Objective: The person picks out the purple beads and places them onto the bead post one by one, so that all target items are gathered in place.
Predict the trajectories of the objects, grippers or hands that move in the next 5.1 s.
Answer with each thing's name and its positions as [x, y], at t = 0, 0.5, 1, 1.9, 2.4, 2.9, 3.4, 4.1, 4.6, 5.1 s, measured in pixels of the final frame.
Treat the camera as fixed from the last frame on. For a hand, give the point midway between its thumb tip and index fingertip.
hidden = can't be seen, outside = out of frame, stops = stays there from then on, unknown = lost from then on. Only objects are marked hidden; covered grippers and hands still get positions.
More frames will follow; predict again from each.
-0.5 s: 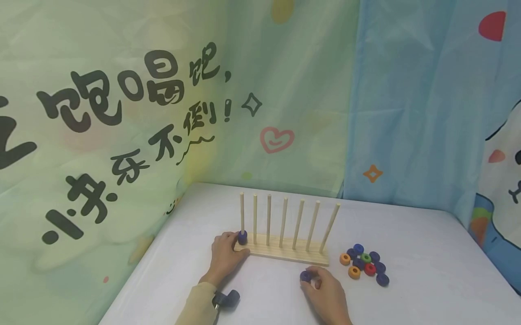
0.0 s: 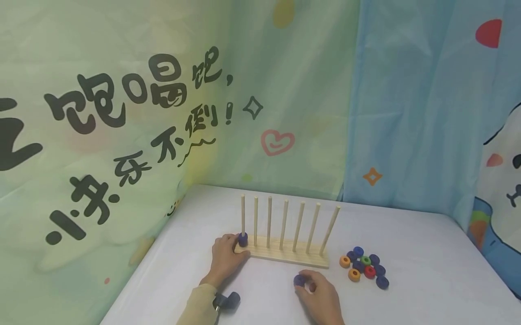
purple bead: [300, 281] [297, 279] [288, 261] [269, 241] [260, 230] [260, 219] [254, 209] [248, 195] stops
right hand: [303, 275] [300, 274] [292, 257] [273, 238] [264, 228] [264, 217] [258, 205] [254, 193] [250, 191] [249, 194]

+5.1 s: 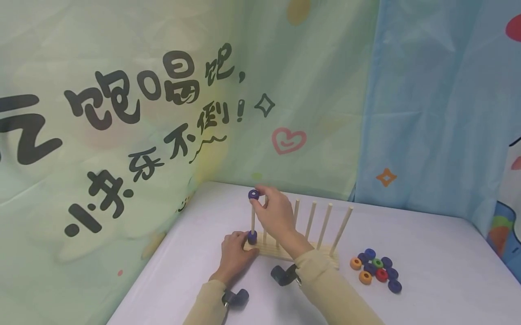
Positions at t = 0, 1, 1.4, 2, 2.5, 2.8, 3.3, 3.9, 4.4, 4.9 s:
purple bead: [254, 194] [252, 230] stops
right hand: [260, 193] [262, 204] [273, 217] [278, 235] [295, 253] [302, 259] [318, 259] [328, 259] [344, 258] [363, 258]

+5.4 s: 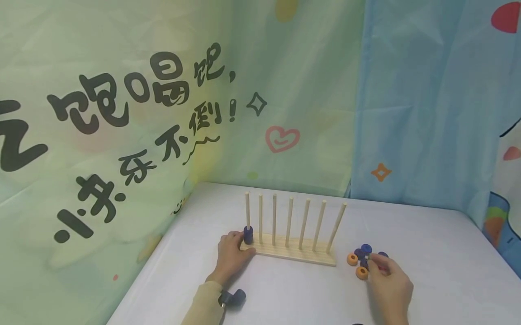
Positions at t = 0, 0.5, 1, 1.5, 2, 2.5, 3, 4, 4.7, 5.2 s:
purple bead: [392, 280] [393, 279] [394, 279] [393, 280] [392, 278] [384, 268] [373, 263] [338, 262] [318, 267] [310, 271]
right hand: [375, 255] [395, 262] [396, 269] [396, 275] [396, 275] [389, 261] [377, 259] [341, 258] [320, 264] [314, 266]

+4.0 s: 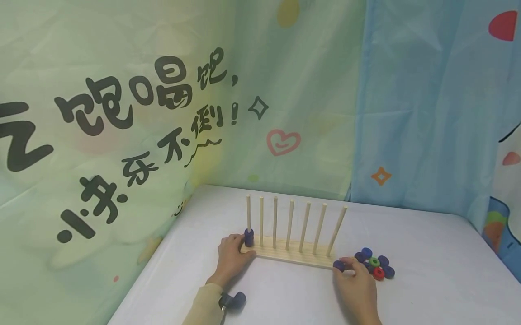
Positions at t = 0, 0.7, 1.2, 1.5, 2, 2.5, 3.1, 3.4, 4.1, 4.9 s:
purple bead: [339, 265] [318, 270] [310, 274] [308, 274] [303, 275] [300, 276] [292, 275] [288, 267] [275, 250] [266, 219]
right hand: [341, 261] [320, 267] [314, 269] [311, 270] [305, 271] [302, 272] [295, 271] [291, 263] [279, 248] [270, 218]

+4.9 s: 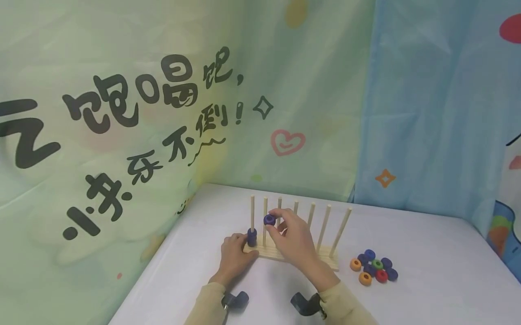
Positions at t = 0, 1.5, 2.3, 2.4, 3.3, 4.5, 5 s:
purple bead: [269, 219] [253, 193] [253, 198] [251, 208] [252, 227] stops
right hand: [274, 219] [259, 192] [258, 196] [258, 196] [268, 215] [290, 246] [306, 254]

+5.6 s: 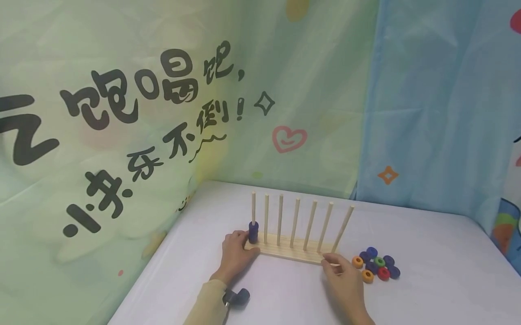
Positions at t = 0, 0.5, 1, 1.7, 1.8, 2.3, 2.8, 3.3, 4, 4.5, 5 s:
purple bead: [394, 273] [394, 273] [394, 273] [395, 271] [396, 271] [397, 270] [396, 271] [395, 271] [397, 269] [387, 262] [373, 262]
right hand: [328, 255] [342, 255] [363, 254] [397, 259] [399, 260] [403, 261] [402, 265] [398, 266] [402, 264] [392, 258] [377, 257]

